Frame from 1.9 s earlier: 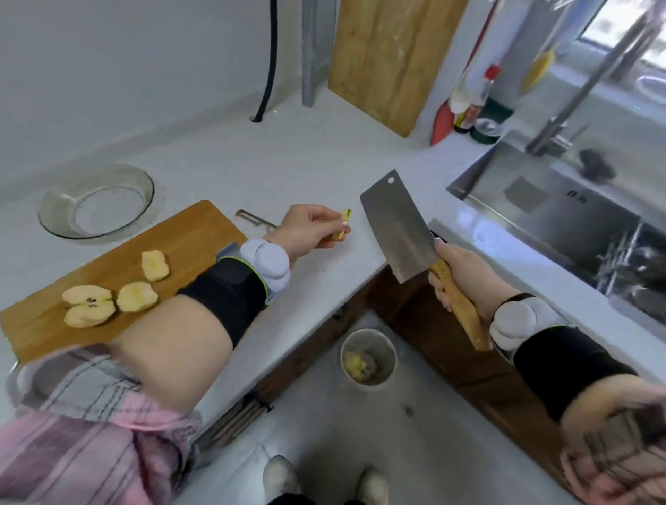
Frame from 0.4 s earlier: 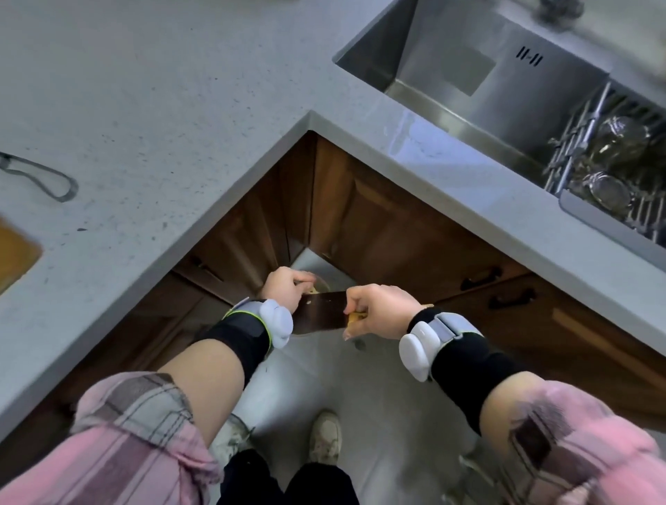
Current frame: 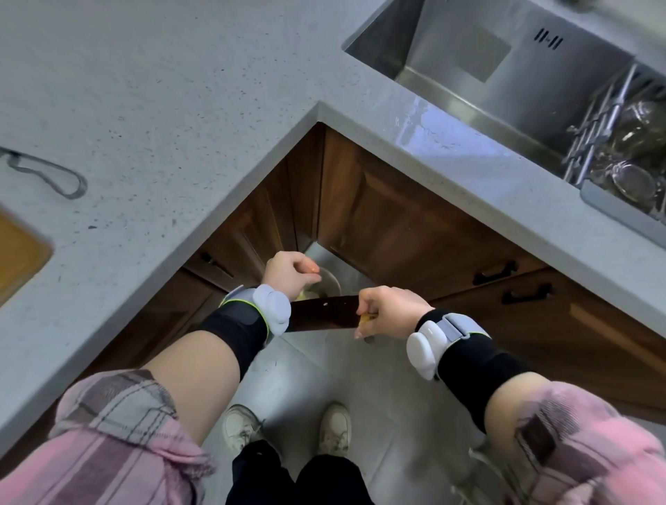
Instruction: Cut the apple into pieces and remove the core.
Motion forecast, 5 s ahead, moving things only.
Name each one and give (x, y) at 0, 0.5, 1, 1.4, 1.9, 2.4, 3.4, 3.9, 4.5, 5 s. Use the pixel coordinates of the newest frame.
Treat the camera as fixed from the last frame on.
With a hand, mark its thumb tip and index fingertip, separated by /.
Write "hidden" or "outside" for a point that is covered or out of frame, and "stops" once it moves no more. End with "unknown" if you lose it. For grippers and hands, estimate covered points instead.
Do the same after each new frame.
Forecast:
cleaver with wooden handle: (329, 313) (335, 311) (336, 317) (344, 295) (154, 152) outside outside outside outside outside
left hand: (320, 277)/(319, 275) (297, 286)/(315, 265) (322, 279)/(323, 266) (318, 253)/(313, 232) (7, 98)/(35, 83) outside outside outside outside outside
right hand: (351, 333)/(360, 314) (357, 334)/(367, 317) (358, 329)/(378, 325) (385, 300)/(399, 300) (251, 155)/(266, 160) outside outside outside outside outside

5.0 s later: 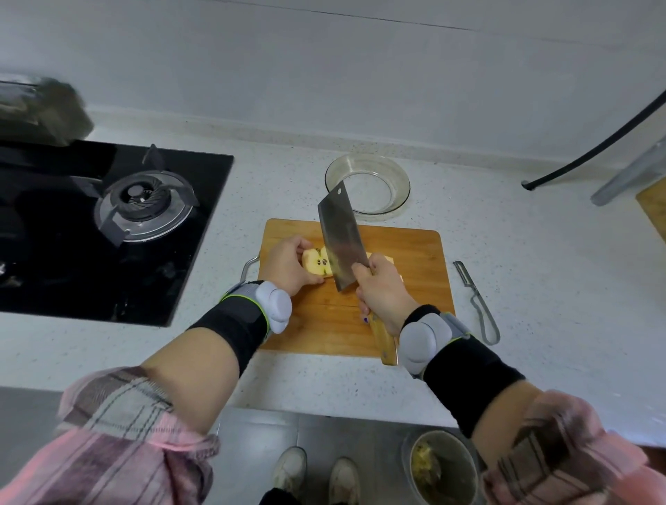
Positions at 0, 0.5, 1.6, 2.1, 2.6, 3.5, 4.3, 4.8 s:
cleaver with wooden handle: (344, 244) (337, 238) (342, 234) (337, 230) (327, 233) (318, 228) stops
peeled apple half: (318, 261) (312, 261) (313, 257) (305, 254) stops
left hand: (326, 283)/(312, 248) (322, 282)/(309, 250) (321, 277)/(315, 243) (315, 273)/(305, 238) (322, 279)/(306, 245) (320, 275)/(303, 246) (317, 272)/(304, 246) (315, 271)/(302, 249)
right hand: (356, 264)/(362, 272) (351, 258)/(346, 260) (359, 254)/(360, 258) (354, 251)/(353, 254) (343, 253)/(342, 262) (331, 251)/(330, 256) (328, 249)/(327, 248) (320, 249)/(323, 252)

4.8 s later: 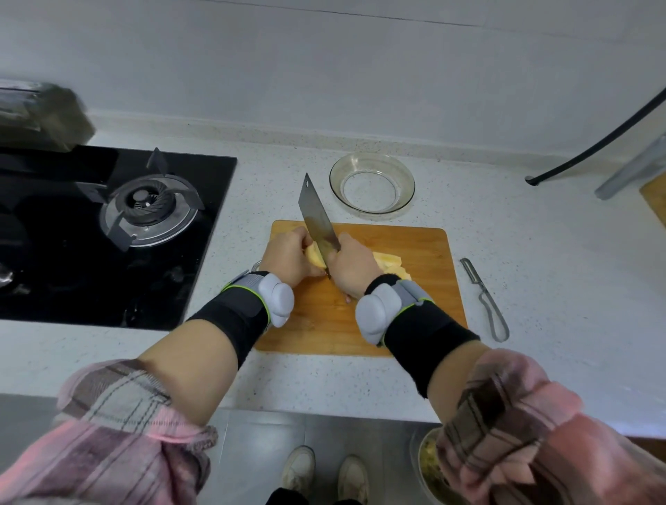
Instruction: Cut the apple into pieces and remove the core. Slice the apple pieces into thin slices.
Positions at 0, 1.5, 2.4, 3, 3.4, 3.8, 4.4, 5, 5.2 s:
cleaver with wooden handle: (322, 227) (361, 225) (648, 347) outside outside outside (547, 291) (389, 219) (390, 217)
peeled apple half: (315, 254) (311, 261) (331, 282) (331, 282) (331, 282) (331, 282) (331, 282) (314, 256) (318, 255)
apple core wedge: hidden (313, 247) (561, 339) (656, 504) outside hidden hidden hidden hidden
left hand: (323, 272)/(311, 251) (324, 260)/(314, 234) (559, 361)/(567, 339) (657, 501)/(652, 492) outside/(578, 490) (624, 503)/(625, 495) (446, 298)/(447, 298) (322, 273)/(315, 231) (323, 274)/(319, 247)
right hand: (329, 250)/(331, 253) (375, 250)/(376, 252) (656, 392)/outside outside outside outside (554, 330)/(570, 341) (402, 249)/(411, 254) (403, 246)/(412, 252)

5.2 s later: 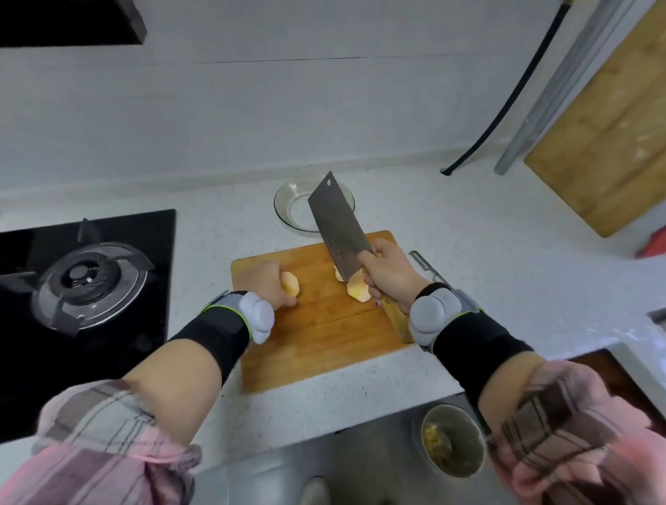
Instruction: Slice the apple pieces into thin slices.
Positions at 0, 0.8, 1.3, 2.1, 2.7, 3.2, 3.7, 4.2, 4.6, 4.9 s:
cleaver with wooden handle: (343, 233) (316, 263) (314, 269) (304, 272) (310, 271) (305, 275) (312, 274) (310, 274) (304, 276) (304, 276)
peeled apple half: (288, 284) (306, 293) (312, 293) (312, 296) (311, 295) stops
left hand: (295, 299)/(284, 275) (316, 303)/(299, 283) (319, 300)/(302, 284) (314, 306)/(300, 291) (314, 306)/(299, 292) (315, 309)/(299, 296) stops
right hand: (361, 255)/(370, 259) (331, 262)/(343, 280) (332, 264)/(336, 282) (324, 276)/(333, 291) (330, 271)/(340, 289) (323, 277)/(334, 294) (333, 274)/(344, 294) (331, 273)/(341, 292) (323, 278)/(332, 297) (323, 274)/(334, 292)

